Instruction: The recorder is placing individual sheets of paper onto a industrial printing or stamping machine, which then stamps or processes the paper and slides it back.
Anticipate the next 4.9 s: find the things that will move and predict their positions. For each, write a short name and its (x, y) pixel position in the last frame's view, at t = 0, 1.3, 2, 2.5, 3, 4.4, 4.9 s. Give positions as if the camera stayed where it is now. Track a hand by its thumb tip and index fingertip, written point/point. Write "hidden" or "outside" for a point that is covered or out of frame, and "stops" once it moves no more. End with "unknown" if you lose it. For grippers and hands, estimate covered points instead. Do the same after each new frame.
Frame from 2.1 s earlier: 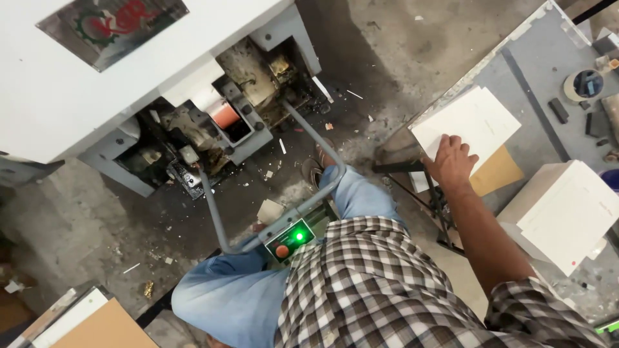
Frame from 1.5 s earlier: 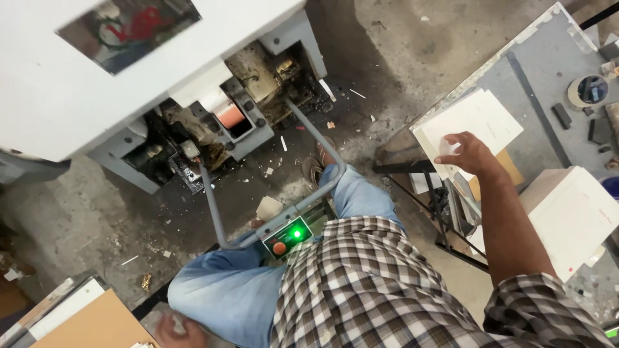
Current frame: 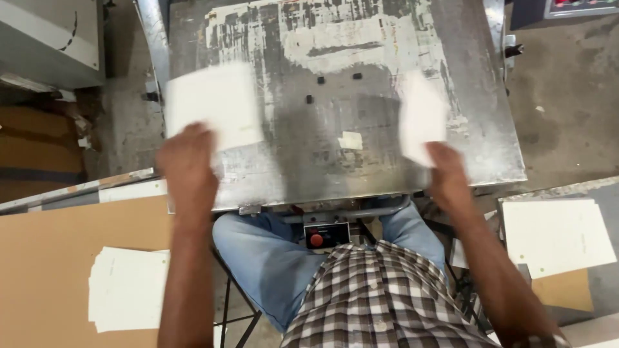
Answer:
white paper sheet: (213, 106) (129, 296) (129, 296) (129, 296) (129, 296) (129, 296) hidden
white paper sheet: (423, 116) (325, 128) hidden hidden hidden (316, 109) (111, 283)
white paper sheet: (558, 236) (558, 236) (558, 236) (557, 225) (555, 230) (473, 100) (341, 125)
left hand: (204, 155)/(216, 137) (219, 301)/(203, 289) unknown
right hand: (439, 169)/(432, 145) (337, 165)/(341, 138) (433, 161)/(442, 146) (495, 233)/(530, 223) (508, 239)/(528, 224) (489, 151)/(488, 139) (363, 159)/(348, 144)

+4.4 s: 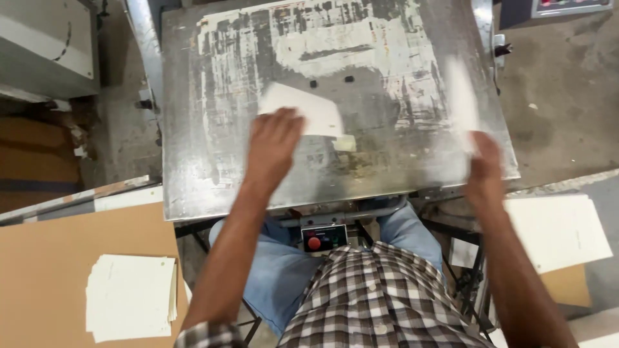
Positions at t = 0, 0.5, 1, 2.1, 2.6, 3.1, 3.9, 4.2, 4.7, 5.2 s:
white paper sheet: (302, 111) (109, 286) (127, 305) hidden hidden hidden (147, 278) (147, 278) (147, 278) hidden
white paper sheet: (461, 102) (334, 128) (330, 124) hidden hidden hidden (362, 101) (343, 112) (240, 103) (119, 299)
white paper sheet: (557, 233) (557, 233) (557, 233) (557, 233) (550, 224) (549, 226) (543, 233) (542, 224) (383, 130) (335, 123)
left hand: (281, 136)/(297, 121) (123, 302)/(118, 290) (174, 307)/(157, 301) (229, 271)/(219, 266) unknown
right hand: (478, 152)/(477, 140) (356, 161)/(342, 146) (350, 154)/(338, 143) (412, 146)/(419, 130) (489, 231)/(526, 219) (503, 235)/(520, 223) (546, 243)/(546, 233) (593, 232)/(591, 230) (410, 159)/(400, 142) (358, 155)/(344, 141)

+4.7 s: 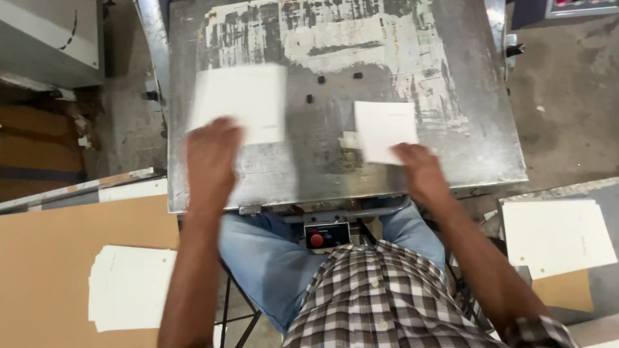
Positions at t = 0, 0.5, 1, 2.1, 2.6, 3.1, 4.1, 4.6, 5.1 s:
white paper sheet: (239, 104) (114, 293) (123, 297) (123, 297) (123, 297) (123, 297) (123, 297) (123, 297) hidden
white paper sheet: (386, 132) (337, 123) (337, 121) hidden hidden hidden (346, 117) (152, 165) (124, 304)
white paper sheet: (559, 236) (559, 236) (559, 236) (559, 236) (564, 236) (562, 239) (572, 150) (354, 132) (341, 124)
left hand: (225, 152)/(239, 135) (140, 300)/(133, 292) (198, 298)/(183, 287) unknown
right hand: (412, 163)/(403, 145) (359, 156)/(346, 142) (355, 156)/(344, 142) (445, 183)/(458, 166) (498, 242)/(535, 232) (518, 254)/(529, 240) (572, 195)/(580, 194) (368, 173)/(358, 152) (360, 159)/(347, 143)

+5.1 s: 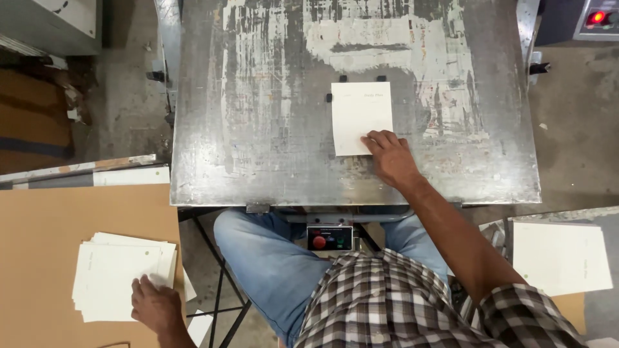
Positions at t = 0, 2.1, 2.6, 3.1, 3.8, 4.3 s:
white paper sheet: (120, 281) hidden hidden hidden hidden (160, 280)
white paper sheet: (362, 118) hidden hidden (374, 81) (390, 122) (100, 180)
white paper sheet: (561, 258) (570, 269) (571, 271) (575, 273) (608, 185) (402, 142)
right hand: (378, 157)/(366, 139) (512, 266)/(534, 259) (520, 269)/(535, 257) (529, 275)/(539, 266) (595, 233)/(606, 222) (417, 184)/(407, 164)

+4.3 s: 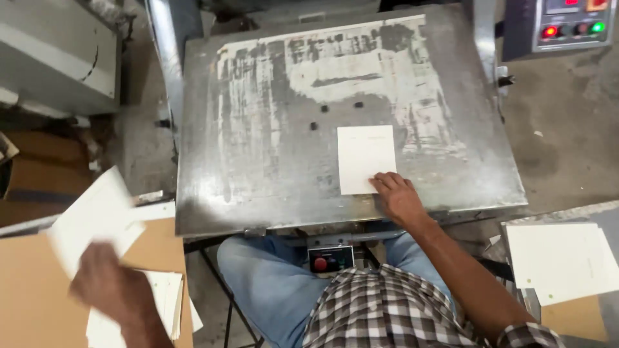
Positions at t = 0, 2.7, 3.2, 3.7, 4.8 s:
white paper sheet: (94, 220) hidden hidden (124, 334) hidden
white paper sheet: (367, 159) hidden (360, 47) (340, 152) (129, 340)
white paper sheet: (562, 261) (557, 273) (590, 286) (554, 255) (343, 153)
right hand: (385, 196)/(372, 179) (523, 281)/(538, 266) (533, 291)/(549, 281) (587, 271)/(587, 269) (366, 186)/(352, 172)

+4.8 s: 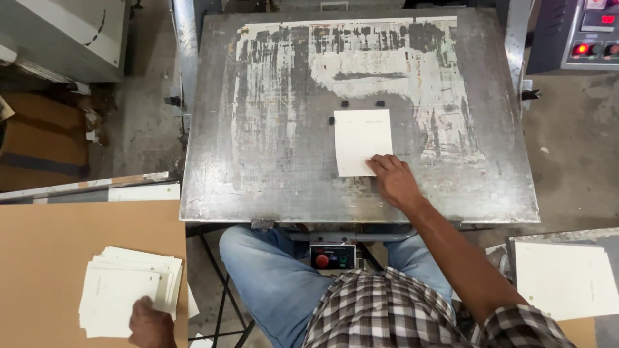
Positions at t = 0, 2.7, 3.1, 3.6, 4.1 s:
white paper sheet: (120, 302) hidden (156, 282) stops
white paper sheet: (364, 142) hidden (404, 100) (385, 138) (196, 161)
white paper sheet: (567, 279) (597, 286) (583, 287) outside (409, 158)
left hand: (149, 308)/(143, 300) (242, 229)/(241, 213) (371, 175)/(375, 161) (372, 174)/(383, 162) (189, 214)/(200, 198)
right hand: (383, 178)/(371, 162) (520, 284)/(534, 271) (547, 289)/(549, 276) (608, 272)/(609, 264) (407, 193)/(398, 171)

